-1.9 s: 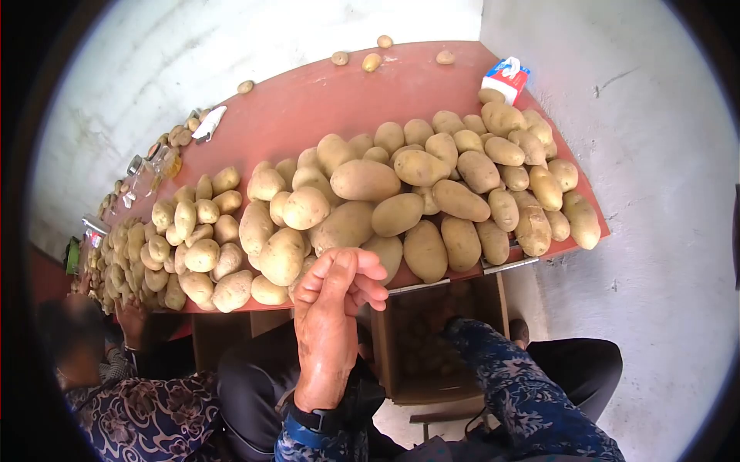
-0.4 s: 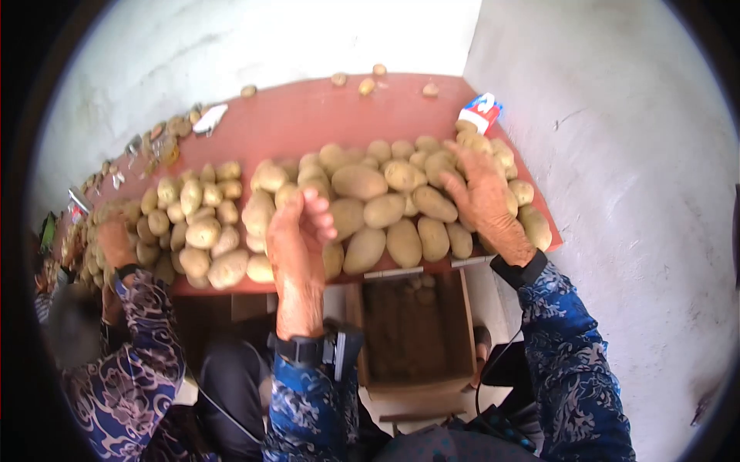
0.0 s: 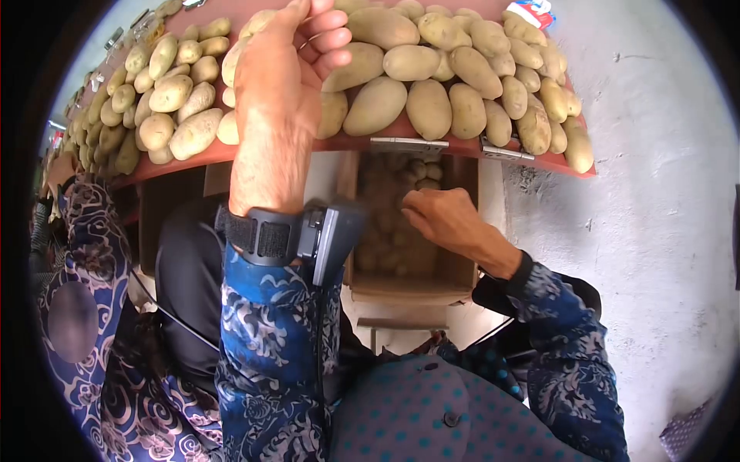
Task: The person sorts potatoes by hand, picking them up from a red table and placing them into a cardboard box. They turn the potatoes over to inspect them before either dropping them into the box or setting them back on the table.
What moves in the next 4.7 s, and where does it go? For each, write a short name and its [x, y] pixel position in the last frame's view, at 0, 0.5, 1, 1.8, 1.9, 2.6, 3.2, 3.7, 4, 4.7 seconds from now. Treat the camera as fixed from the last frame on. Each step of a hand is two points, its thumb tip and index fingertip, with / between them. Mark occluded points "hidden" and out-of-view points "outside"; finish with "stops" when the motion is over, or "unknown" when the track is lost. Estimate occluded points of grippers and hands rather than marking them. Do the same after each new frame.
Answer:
yellowish oval potato: hidden hidden hidden [424, 218] [474, 166] [495, 78] [456, 56] [343, 10] [379, 1] [366, 17]
left hand: [290, 9]/[315, 9] [281, 20]/[312, 26] [293, 20]/[320, 27] [413, 53]/[422, 81] [447, 84]/[447, 107] [496, 98]/[491, 102] [474, 52]/[460, 49] [376, 17]/outside [403, 26]/outside [378, 32]/outside
right hand: [410, 211]/[413, 202] [400, 204]/[398, 193] [389, 238]/[390, 234] [447, 262]/[420, 237] [495, 210]/[471, 165] [499, 112]/[501, 53] [477, 101]/[504, 32] [524, 94]/[530, 58] [528, 107]/[531, 75] [505, 154]/[505, 136]

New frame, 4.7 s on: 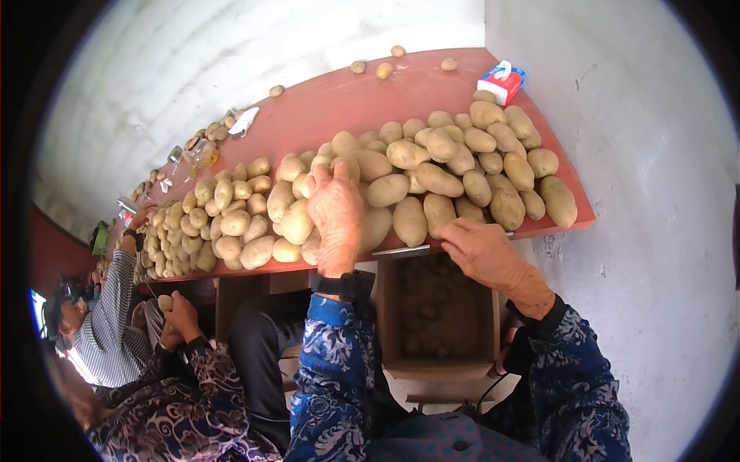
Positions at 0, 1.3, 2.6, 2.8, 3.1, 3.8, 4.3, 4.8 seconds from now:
large scuffed tan potato: hidden hidden hidden [409, 309] [400, 185] [381, 163] stops
left hand: [351, 185]/[345, 160] [327, 195]/[325, 180] [341, 194]/[344, 180] [332, 191]/[334, 180] [339, 195]/[338, 187] [340, 202]/[336, 189] [350, 193]/[339, 185] [353, 196]/[347, 187]
right hand: [449, 247]/[444, 234] [413, 316]/[412, 312] [418, 328]/[411, 322] [409, 305]/[401, 287] [396, 168]/[394, 161] [372, 254]/[366, 241] [449, 309]/[453, 302] [434, 304]/[433, 300]

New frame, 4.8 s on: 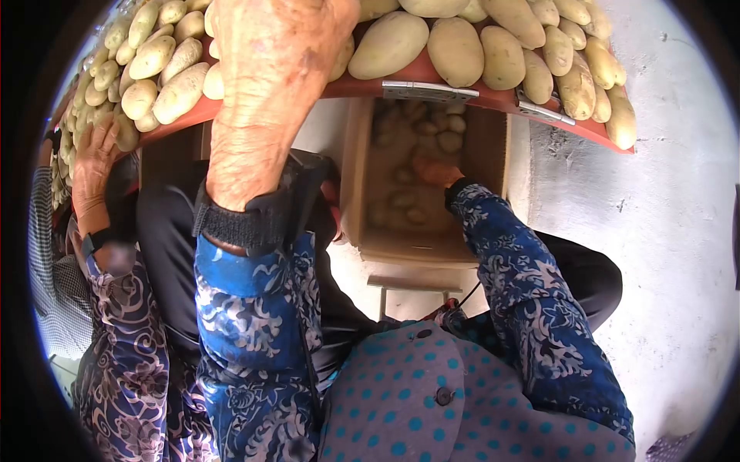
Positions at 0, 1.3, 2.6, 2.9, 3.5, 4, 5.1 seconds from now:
plump brownish potato: hidden [438, 247] [505, 49] [520, 66] [530, 85] [531, 71] hidden
left hand: outside [443, 13]/[445, 30] outside/[509, 25] outside/[518, 42] [503, 6]/[531, 66] outside/[530, 53] outside/[519, 44]
right hand: [417, 173]/[414, 167] [470, 273]/[431, 221] [632, 35]/[642, 14] [611, 33]/[624, 21] [593, 37]/[609, 24] [599, 38]/[618, 21] unknown

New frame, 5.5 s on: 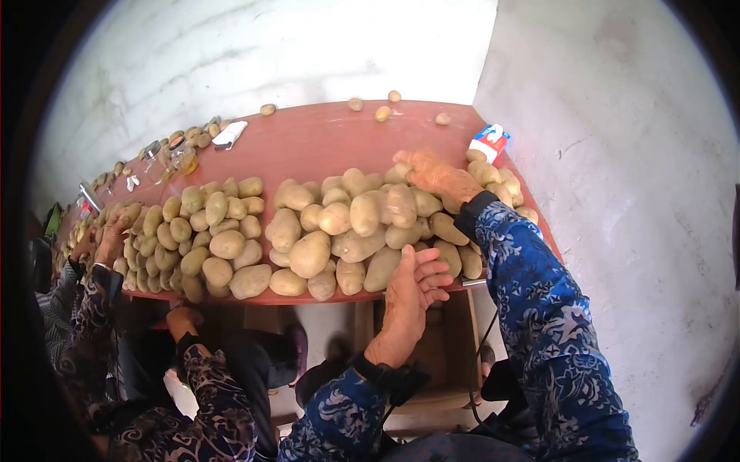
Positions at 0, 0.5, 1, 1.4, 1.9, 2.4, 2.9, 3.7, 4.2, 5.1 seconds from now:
left hand: [405, 247]/[437, 254] [407, 246]/[436, 255] [412, 248]/[436, 254] [356, 235]/[378, 235] [338, 233]/[361, 231] [324, 231]/[347, 227] [326, 232]/[347, 226] [342, 231]/[360, 229] [350, 229]/[366, 230] [362, 230]/[377, 233]
right hand: [411, 173]/[399, 156] [412, 176]/[405, 172] [411, 175]/[419, 172] [423, 144]/[433, 136] [440, 336]/[438, 321] [437, 345]/[444, 340] [438, 324]/[439, 320] [418, 316]/[416, 306] [409, 298]/[411, 288] [399, 302]/[401, 295]

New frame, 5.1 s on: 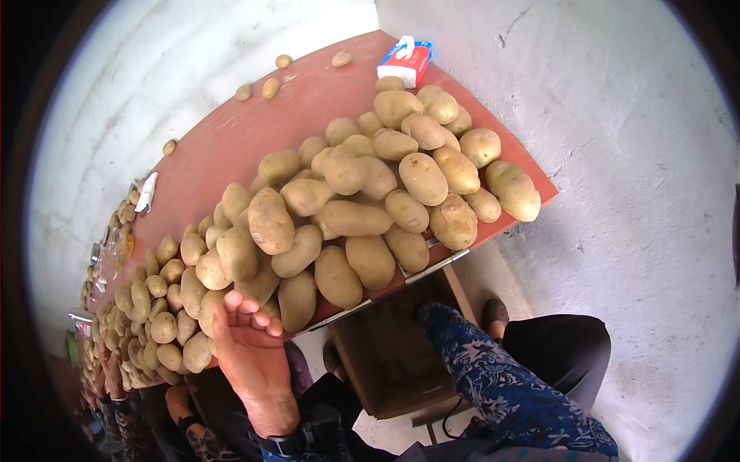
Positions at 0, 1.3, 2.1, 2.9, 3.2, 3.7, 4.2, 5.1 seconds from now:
rounded tan potato: hidden hidden hidden [388, 344] [421, 229] [498, 163] [501, 167] hidden
smooth oval tan potato: hidden hidden hidden hidden [408, 288] [424, 286] [423, 289] [466, 124]
left hand: [211, 305]/[234, 297] [219, 306]/[248, 297] [224, 298]/[252, 291] [334, 312]/[371, 287] [372, 282]/[421, 261] [410, 278]/[439, 268] [409, 284]/[434, 271] [250, 316]/[279, 278]
right hand: [373, 287]/[374, 277] [402, 324]/[402, 319] [409, 342]/[412, 337] [426, 386]/[389, 341] [457, 291]/[431, 230] [500, 175]/[517, 150] [508, 167]/[523, 136] [462, 141]/[472, 100]

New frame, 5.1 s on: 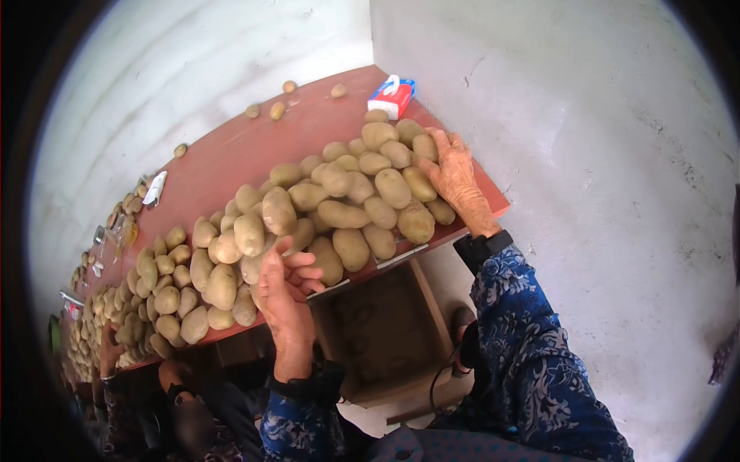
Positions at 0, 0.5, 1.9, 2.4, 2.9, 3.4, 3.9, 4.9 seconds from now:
left hand: [268, 255]/[288, 239] [241, 266]/[261, 253] [228, 271]/[251, 261] [224, 272]/[251, 263] [231, 269]/[258, 259] [242, 260]/[265, 255] [242, 263]/[264, 259] [278, 248]/[298, 253]
right hand: [422, 160]/[430, 131] [417, 156]/[428, 135] [380, 308]/[383, 298] [365, 273]/[369, 265] [366, 305]/[368, 296] [362, 304]/[364, 295] [361, 274]/[364, 266] [377, 332]/[375, 325]

